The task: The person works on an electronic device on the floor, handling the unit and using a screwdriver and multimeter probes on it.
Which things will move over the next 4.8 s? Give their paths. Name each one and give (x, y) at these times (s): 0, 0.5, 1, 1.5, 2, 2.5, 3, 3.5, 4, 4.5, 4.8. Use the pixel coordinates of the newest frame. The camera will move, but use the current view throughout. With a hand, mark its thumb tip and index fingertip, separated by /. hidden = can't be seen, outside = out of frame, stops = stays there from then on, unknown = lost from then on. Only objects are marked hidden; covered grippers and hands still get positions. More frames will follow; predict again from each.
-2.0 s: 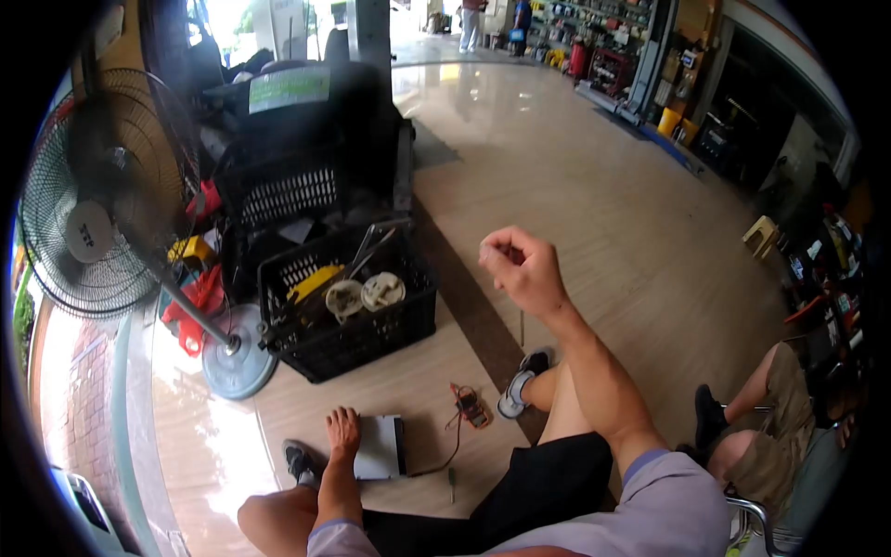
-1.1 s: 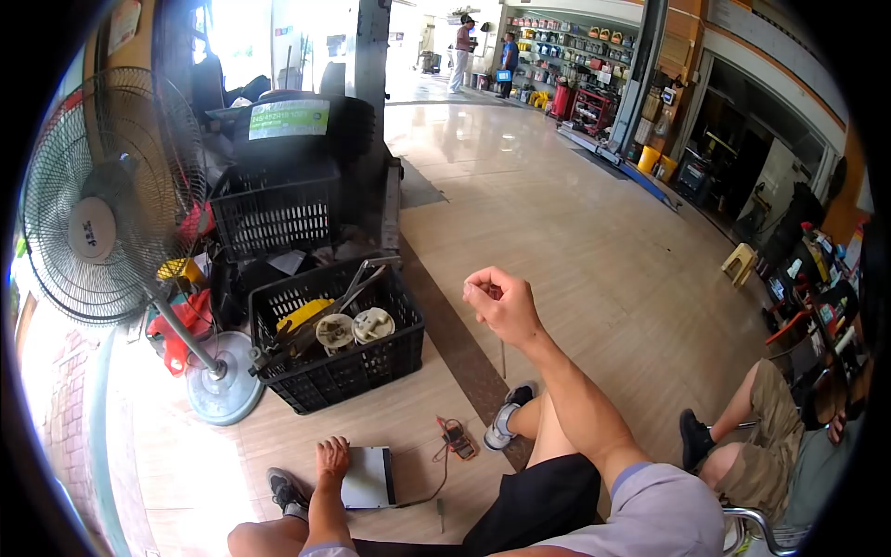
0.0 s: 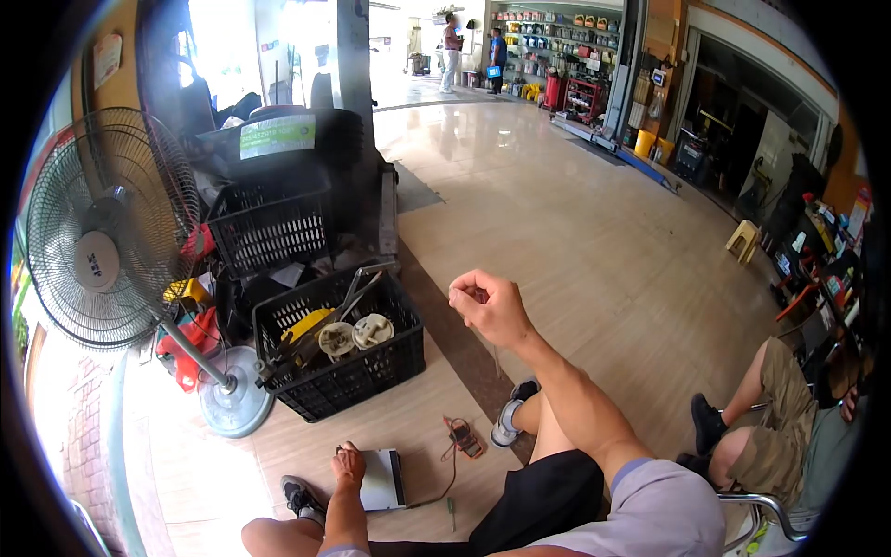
right hand: (455, 291)/(454, 295) (450, 294)/(451, 296) (447, 297)/(447, 298) (449, 297)/(449, 300) (445, 300)/(445, 298) (448, 300)/(448, 297) (445, 301)/(445, 300) stops

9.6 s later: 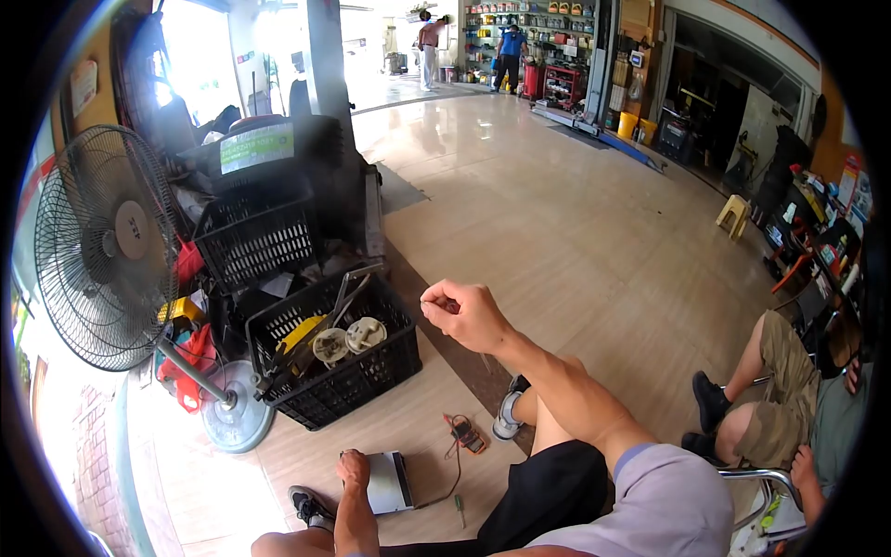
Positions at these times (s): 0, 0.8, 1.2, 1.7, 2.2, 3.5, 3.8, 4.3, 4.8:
left hand: (356, 454)/(355, 457) (354, 460)/(352, 456) (354, 458)/(350, 454) (354, 460)/(351, 455) (355, 456)/(350, 454) (356, 458)/(352, 457) (355, 456)/(351, 456) (355, 461)/(351, 457) (323, 420)/(343, 424)
right hand: (426, 307)/(427, 303) (416, 316)/(418, 312) (415, 316)/(417, 313) (411, 320)/(413, 316) (410, 322)/(413, 321) (409, 325)/(410, 321) (409, 326)/(410, 322) (396, 336)/(397, 334) (365, 410)/(362, 404)

